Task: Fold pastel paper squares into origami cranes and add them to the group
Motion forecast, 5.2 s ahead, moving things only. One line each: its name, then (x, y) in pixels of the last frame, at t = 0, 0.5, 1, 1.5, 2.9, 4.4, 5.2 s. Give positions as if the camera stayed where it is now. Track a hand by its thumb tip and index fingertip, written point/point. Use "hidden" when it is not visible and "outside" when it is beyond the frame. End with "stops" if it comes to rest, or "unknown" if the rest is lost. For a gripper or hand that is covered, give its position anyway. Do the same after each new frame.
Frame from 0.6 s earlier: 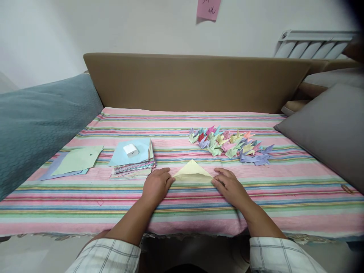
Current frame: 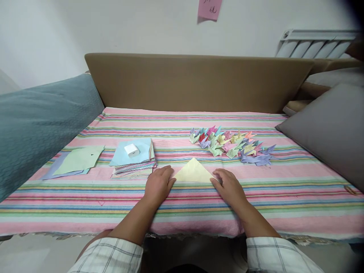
pale yellow paper square: (193, 173) (194, 173) (194, 172) (194, 172) (195, 173) (195, 178) (197, 186)
left hand: (173, 178)/(174, 172) (200, 212)/(199, 191) (200, 213)/(200, 189) (200, 212)/(199, 192) (185, 198)/(183, 186) (174, 185)/(178, 185) (174, 188)/(181, 190)
right hand: (213, 178)/(213, 175) (212, 179)/(211, 171) (202, 188)/(198, 181) (212, 187)/(208, 183) (206, 194)/(200, 186) (218, 187)/(212, 183) (221, 189)/(211, 187)

